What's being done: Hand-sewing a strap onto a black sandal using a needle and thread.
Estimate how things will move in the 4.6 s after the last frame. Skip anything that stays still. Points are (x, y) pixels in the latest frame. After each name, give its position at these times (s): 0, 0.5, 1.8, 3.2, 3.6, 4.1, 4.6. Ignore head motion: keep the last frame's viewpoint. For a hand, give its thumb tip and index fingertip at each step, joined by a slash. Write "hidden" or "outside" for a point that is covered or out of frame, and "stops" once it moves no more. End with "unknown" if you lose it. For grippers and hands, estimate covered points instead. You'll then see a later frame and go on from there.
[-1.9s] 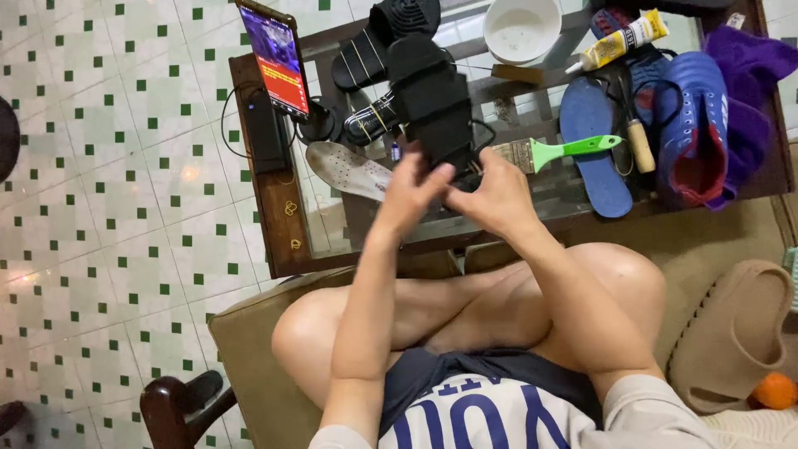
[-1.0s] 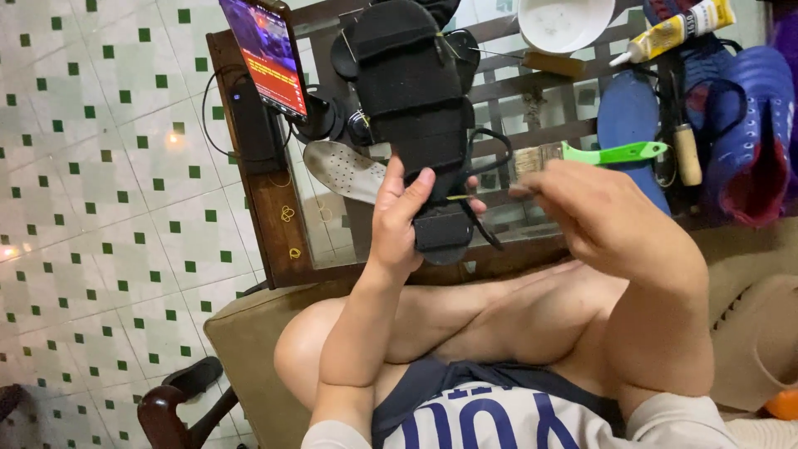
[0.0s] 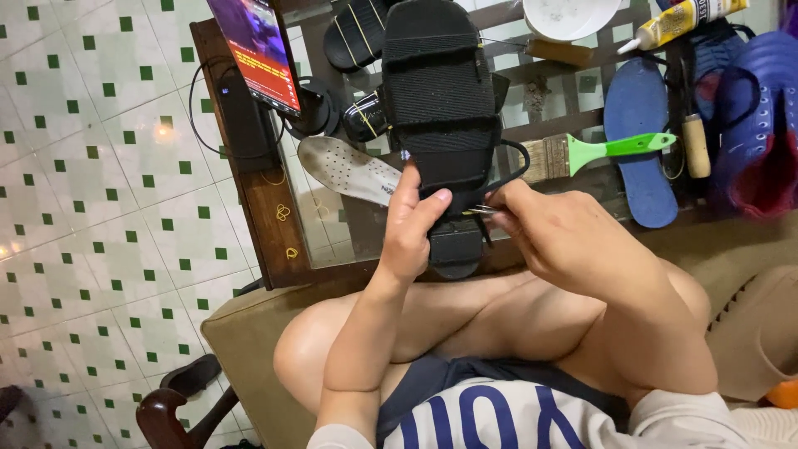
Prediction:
black sandal: (441, 131) (433, 139) (428, 143) (421, 149) (420, 149) (426, 150) (434, 150)
metal tweezers: (487, 210) (488, 203) (487, 209) (546, 170) (487, 207) (477, 211) (484, 207)
thin black strap: (521, 158) (519, 161) (515, 165) (492, 164) (495, 167) (499, 167) (507, 159)
left hand: (441, 198)/(447, 151) (442, 199)/(449, 152) (449, 220)/(444, 164) (438, 216)/(441, 166) (439, 217)/(438, 165) (455, 211)/(442, 168) (463, 218)/(453, 165)
right hand: (503, 226)/(501, 205) (510, 209)/(503, 198) (503, 222)/(496, 204) (565, 186)/(568, 172) (508, 219)/(498, 207) (489, 215)/(490, 211) (523, 187)/(523, 195)

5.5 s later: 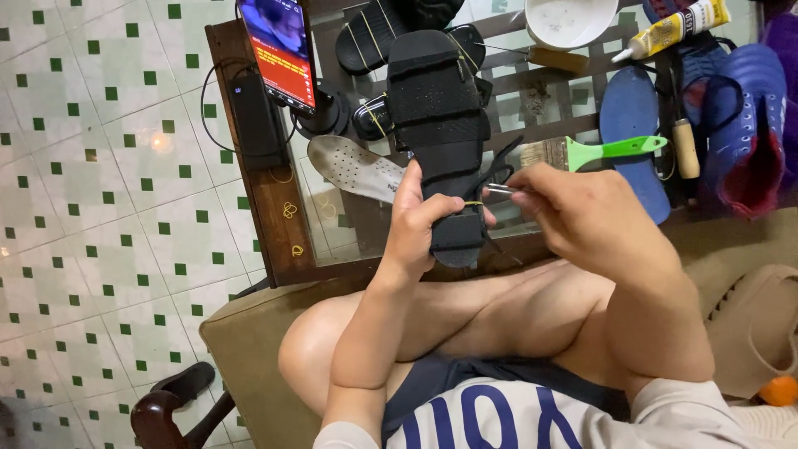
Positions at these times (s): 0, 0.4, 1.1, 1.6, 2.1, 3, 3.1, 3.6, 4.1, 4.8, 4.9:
black sandal: (440, 143) (434, 142) (445, 142) (433, 143) (431, 139) (435, 138) (433, 139) (442, 133) (451, 131) stops
metal tweezers: (503, 190) (488, 197) (542, 157) (538, 164) (489, 194) (486, 194) (488, 190) (582, 175) (516, 184) (491, 218) (488, 213)
thin black strap: (504, 158) (499, 150) (547, 131) (502, 158) (502, 157) (501, 156) (504, 155) (531, 175) (537, 109) stops
left hand: (455, 209)/(454, 156) (454, 208)/(451, 156) (457, 213)/(459, 157) (447, 207)/(452, 156) (450, 210)/(449, 155) (469, 206)/(453, 151) (462, 204)/(450, 157) (446, 213)/(456, 155) (442, 211)/(450, 148) (432, 174)/(438, 136) (432, 173)/(445, 127)
right hand: (524, 200)/(518, 190) (510, 207)/(501, 197) (556, 163)/(547, 156) (558, 169)/(562, 166) (510, 203)/(505, 199) (503, 192)/(513, 203) (506, 188)/(512, 203) (598, 179)/(606, 165) (502, 201)/(506, 165) (502, 190)/(485, 198) (494, 190)/(485, 192)

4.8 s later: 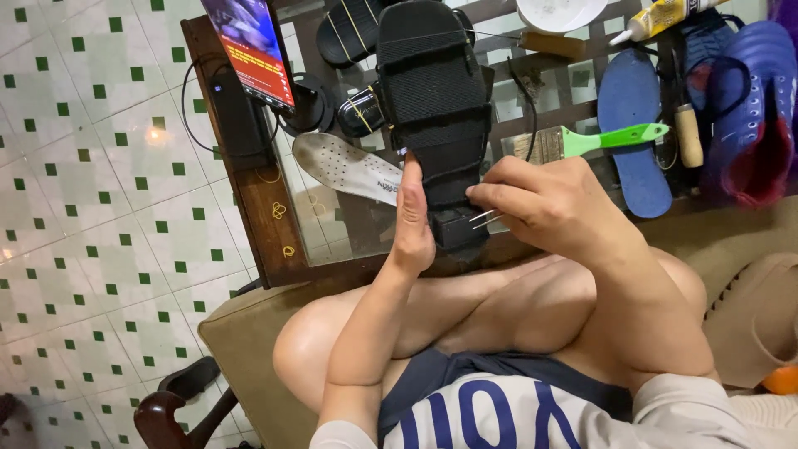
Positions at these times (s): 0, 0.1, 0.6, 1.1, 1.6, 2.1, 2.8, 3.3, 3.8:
black sandal: (438, 128) (440, 129) (434, 126) (448, 130) (432, 127) (423, 123) (416, 127) (413, 128) (401, 127)
metal tweezers: (486, 218) (483, 213) (484, 196) (485, 195) (490, 195) (496, 213) (496, 198) (485, 201) (464, 196)
left hand: (423, 175)/(430, 133) (423, 174)/(437, 124) (451, 192)/(440, 137) (463, 206)/(457, 151) (457, 200)/(444, 148) (471, 197)/(445, 152) (449, 216)/(435, 148) (447, 216)/(431, 147) (440, 212)/(419, 145)
right hand: (497, 189)/(480, 198) (489, 189)/(480, 192) (493, 183)/(483, 183) (493, 174)/(489, 178) (487, 201)/(494, 200) (496, 207)/(485, 211) (516, 206)/(503, 180) (504, 206)/(495, 181) (481, 219)/(475, 192)

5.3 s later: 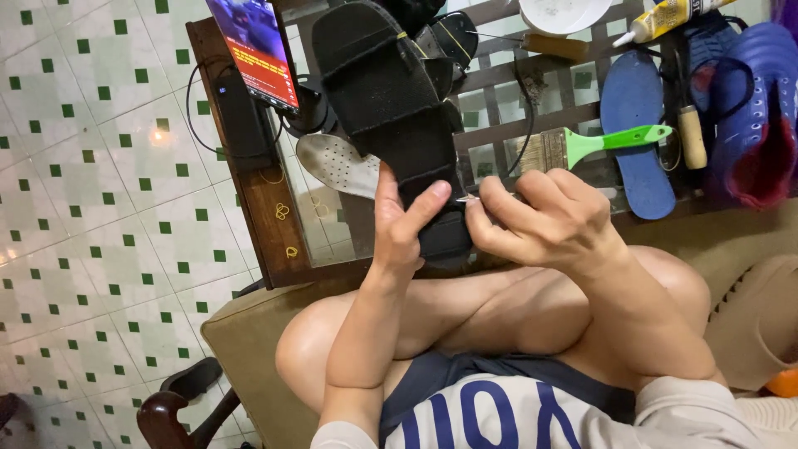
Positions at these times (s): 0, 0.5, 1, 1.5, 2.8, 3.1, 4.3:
metal tweezers: (470, 200) (466, 200) (461, 197) (457, 200) (465, 193) (470, 194) (455, 182)
left hand: (445, 186)/(422, 149) (457, 201)/(426, 156) (463, 210)/(431, 147) (454, 212)/(426, 145) (456, 197)/(431, 157) (463, 196)/(439, 156) (441, 181)/(392, 152)
right hand: (496, 193)/(474, 198) (480, 195)/(476, 201) (497, 196)/(472, 195) (497, 191)/(476, 203) (493, 189)/(490, 198) (514, 189)/(497, 194) (492, 187)/(473, 176)

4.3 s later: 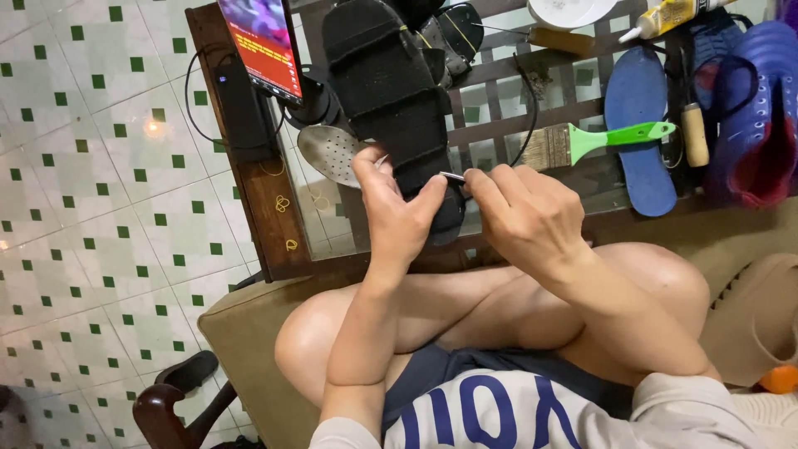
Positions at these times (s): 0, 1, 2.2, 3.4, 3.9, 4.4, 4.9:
black sandal: (398, 115) (400, 123) (426, 121) (392, 120) stops
metal tweezers: (455, 177) (457, 179) (485, 190) (466, 177) (470, 175) (485, 180) (481, 183)
left hand: (441, 176)/(391, 146) (443, 184)/(437, 173) (457, 193)/(454, 189) (447, 187)/(444, 181) (455, 182)/(450, 171) (434, 176)/(443, 166) (434, 178)/(441, 169)
right hand: (493, 183)/(473, 171) (493, 179)/(476, 171) (507, 182)/(508, 178) (499, 181)/(487, 176) (492, 176)/(490, 172) (505, 181)/(501, 169) (506, 185)/(506, 185)

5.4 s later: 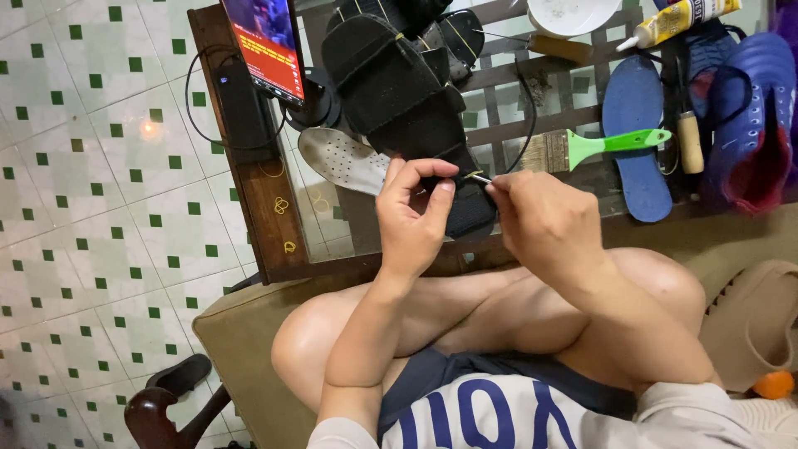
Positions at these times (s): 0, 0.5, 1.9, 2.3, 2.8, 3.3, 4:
black sandal: (409, 121) (413, 116) (424, 122) (424, 120) (426, 122) (414, 122) (422, 119)
left hand: (447, 180)/(454, 172) (451, 187)/(454, 182) (449, 192)/(456, 181) (449, 191)/(456, 183) (454, 191)/(445, 195) (447, 177)/(370, 142) (433, 161)/(393, 123)
right hand: (498, 180)/(498, 180) (518, 183)/(518, 176) (528, 175)/(514, 166) (509, 176)/(507, 174) (509, 168)/(504, 168) (530, 166)/(507, 163) (496, 180)/(496, 173)

